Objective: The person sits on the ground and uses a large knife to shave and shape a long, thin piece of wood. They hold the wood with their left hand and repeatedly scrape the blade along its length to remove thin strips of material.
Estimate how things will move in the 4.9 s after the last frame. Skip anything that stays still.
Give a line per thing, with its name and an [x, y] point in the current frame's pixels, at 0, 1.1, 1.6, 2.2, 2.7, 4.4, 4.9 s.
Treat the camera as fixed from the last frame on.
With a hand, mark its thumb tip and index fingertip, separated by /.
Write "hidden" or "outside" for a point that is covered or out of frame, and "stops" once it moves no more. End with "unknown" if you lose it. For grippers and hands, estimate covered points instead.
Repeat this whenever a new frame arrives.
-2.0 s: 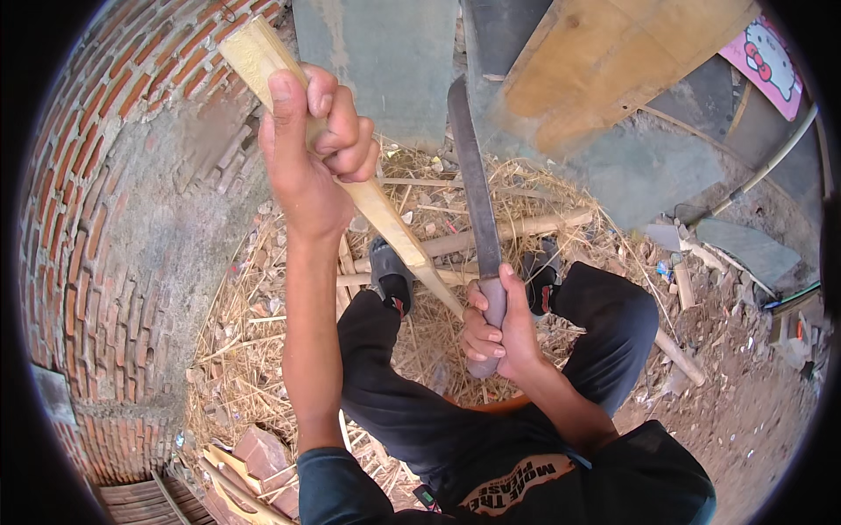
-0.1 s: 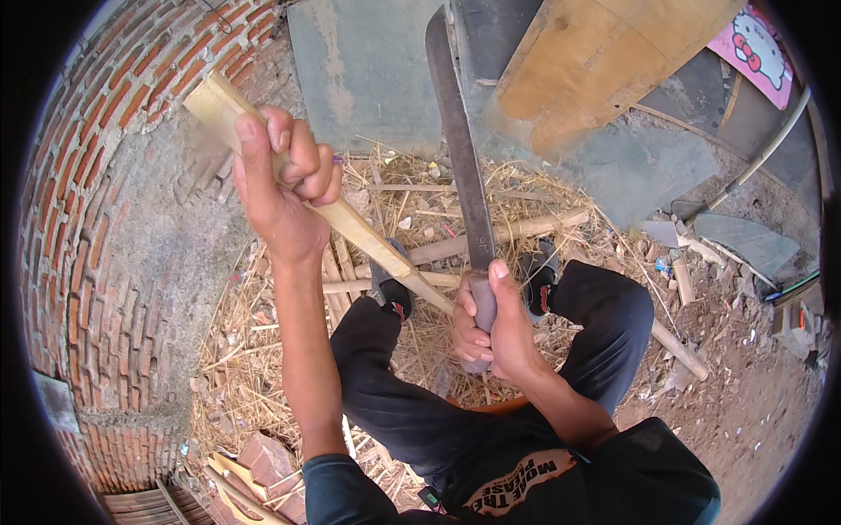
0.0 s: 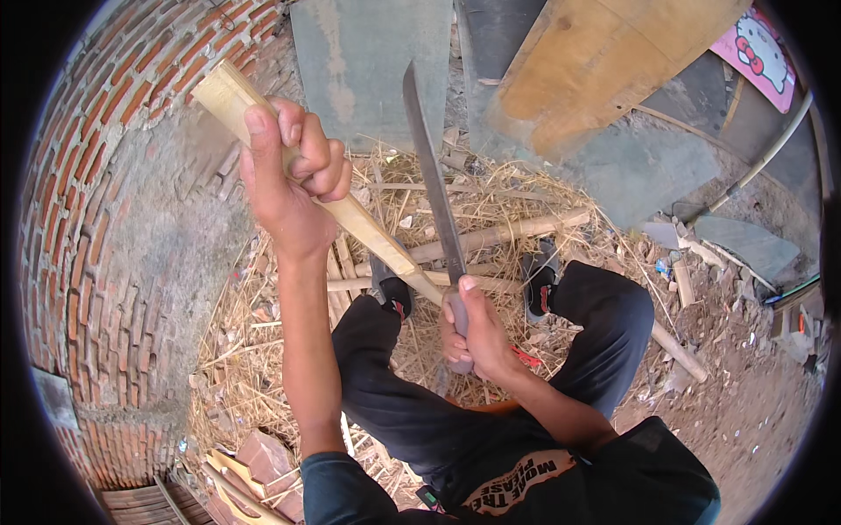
long bamboo strip: [355, 219] [356, 221] [355, 220] [348, 222] [347, 220] hidden [338, 196]
large knife with gray handle: [443, 220] [415, 243] [414, 251] [407, 255] hidden [469, 297] [509, 240]
left hand: [246, 111]/[291, 136] [248, 113]/[291, 141] [246, 113]/[289, 141] [228, 129]/[270, 150] [225, 132]/[265, 154] unknown
right hand: [470, 275]/[453, 320] [443, 291]/[441, 326] [434, 299]/[437, 324] [436, 306]/[450, 317] [462, 325]/[467, 342] [467, 325]/[473, 333] [494, 286]/[498, 297]

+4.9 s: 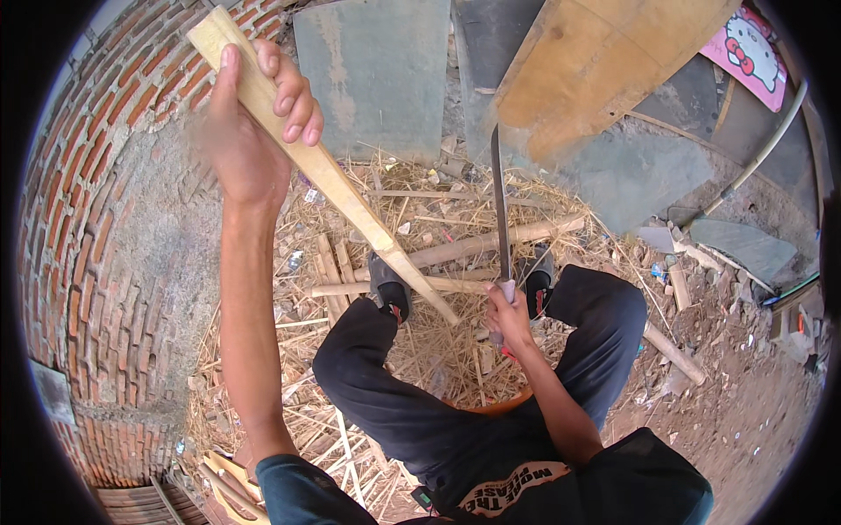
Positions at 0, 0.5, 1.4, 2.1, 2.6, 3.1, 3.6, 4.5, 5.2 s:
long bamboo strip: [339, 190] [385, 156] [387, 162] [379, 178] [368, 186] [363, 190] [357, 192] [362, 197] [354, 207]
large knife with gray handle: [503, 243] [471, 237] [471, 230] [456, 212] [442, 224] [436, 237] [426, 238] [432, 236] [454, 220]
left hand: [233, 53]/[275, 69] [271, 2]/outside outside outside/[341, 32] [266, 21]/[311, 53] [260, 28]/[306, 59] [250, 37]/[300, 69] [244, 45]/[288, 75] [229, 65]/[270, 93]
right hand: [489, 287]/[493, 298] [487, 288]/[475, 319] [493, 286]/[477, 321] [480, 252]/[463, 296] [464, 271]/[453, 314] [459, 274]/[449, 315] [452, 267]/[443, 312] [454, 273]/[442, 318] [479, 253]/[463, 301]

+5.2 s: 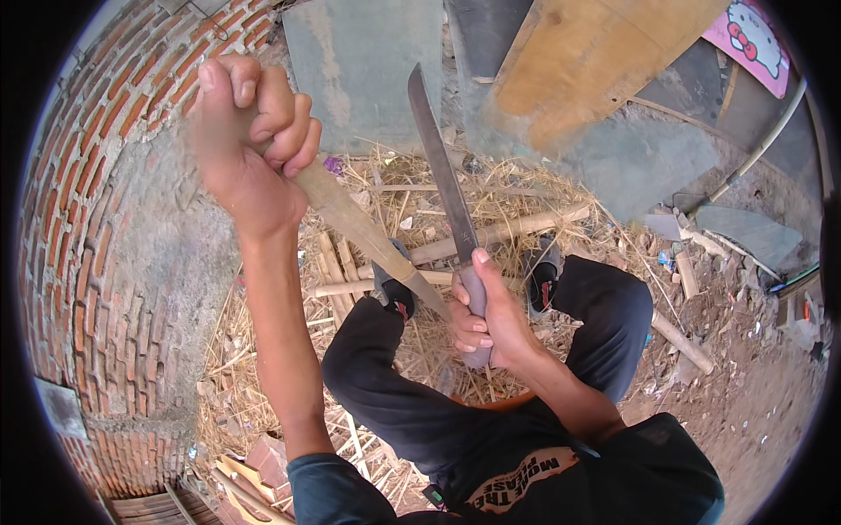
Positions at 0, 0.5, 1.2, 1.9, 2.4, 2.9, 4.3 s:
long bamboo strip: [346, 218] [342, 218] [335, 224] [331, 226] [331, 227] [329, 231] [321, 244]
large knife with gray handle: [457, 218] [423, 252] [439, 225] [478, 203] [463, 198] [444, 243] [432, 258]
left hand: [199, 74]/[245, 99] [199, 78]/[248, 105] [173, 100]/[229, 124] [156, 117]/[222, 131] [155, 118]/[226, 132] [145, 135]/[221, 138] [124, 182]/[199, 170]
right hand: [484, 252]/[469, 302] [445, 289]/[442, 328] [472, 281]/[460, 328] [485, 282]/[468, 328] [474, 297]/[462, 337] [468, 291]/[456, 332] [459, 290]/[451, 337]

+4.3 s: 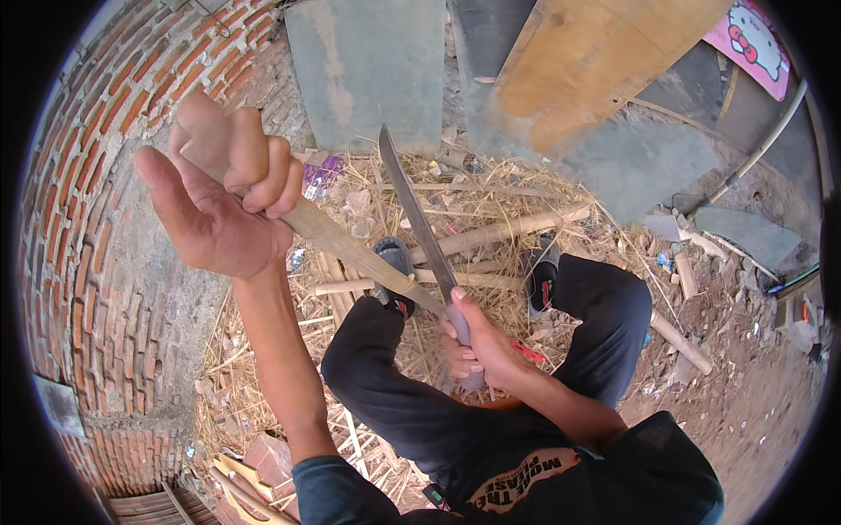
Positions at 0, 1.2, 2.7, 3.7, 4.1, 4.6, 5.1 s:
large knife with gray handle: [435, 256] [380, 239] [439, 257] [429, 268] [437, 246] [432, 248] [448, 229]
left hand: [130, 169]/[208, 159] [125, 178]/[216, 166] [140, 148]/[214, 150] [129, 175]/[196, 163] [133, 165]/[207, 160] [143, 149]/[220, 152] [139, 155]/[220, 154]
right hand: [462, 288]/[454, 335] [415, 306]/[427, 343] [463, 288]/[457, 333] [458, 302]/[453, 352] [471, 292]/[460, 341] [469, 297]/[460, 343] [462, 304]/[457, 345]

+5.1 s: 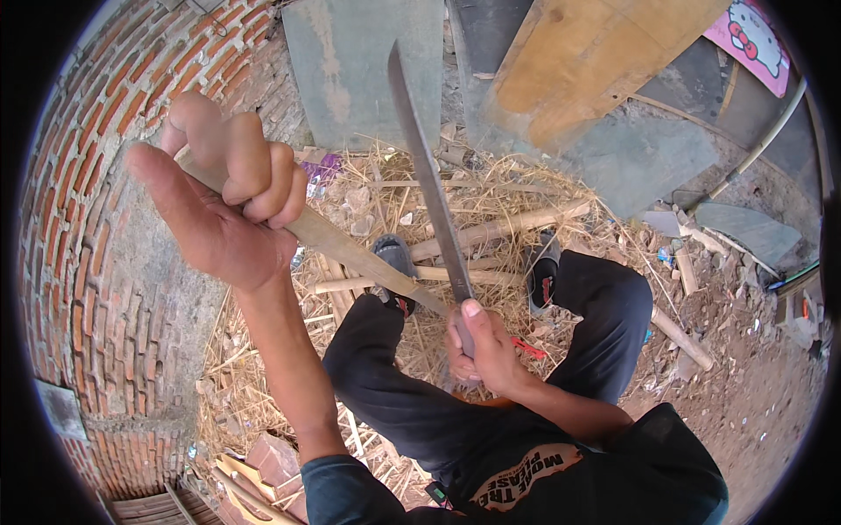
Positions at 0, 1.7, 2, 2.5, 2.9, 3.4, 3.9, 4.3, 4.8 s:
long bamboo strip: [327, 239] [346, 233] [349, 240] [335, 241] [335, 245] [340, 244] [348, 239] [350, 238] [341, 238]
large knife with gray handle: [444, 228] [407, 257] [385, 251] [411, 270] [400, 267] [423, 283] [410, 267] [438, 293] [425, 289]
left hand: [128, 163]/[210, 160] [133, 170]/[224, 155] [116, 206]/[218, 177] [111, 210]/[198, 175] [109, 237]/[196, 188] [114, 231]/[210, 186] [116, 210]/[219, 169] [129, 172]/[215, 167] [126, 163]/[202, 167]
right hand: [460, 304]/[456, 344] [431, 312]/[431, 339] [419, 315]/[440, 340] [435, 318]/[446, 344] [430, 319]/[436, 350] [448, 323]/[460, 338] [438, 331]/[443, 332] [462, 340]/[468, 340] [454, 346]/[459, 348]

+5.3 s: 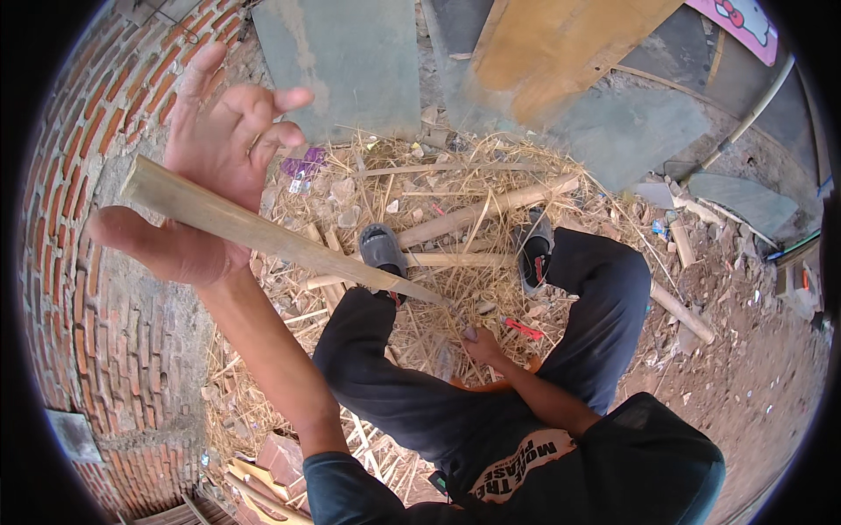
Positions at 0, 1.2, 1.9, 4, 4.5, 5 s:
long bamboo strip: [289, 245] [247, 326] [241, 317] hidden hidden [225, 325]
large knife with gray handle: [453, 315] [441, 302] [450, 315] [450, 274] [421, 262] [475, 265]
left hand: [86, 232]/[218, 58] [73, 348]/[132, 331] unknown
right hand: [463, 339]/[468, 339] [461, 336]/[466, 337] [461, 340]/[467, 339] [466, 322]/[470, 324] [450, 314]/[456, 314] [472, 296]/[477, 303]

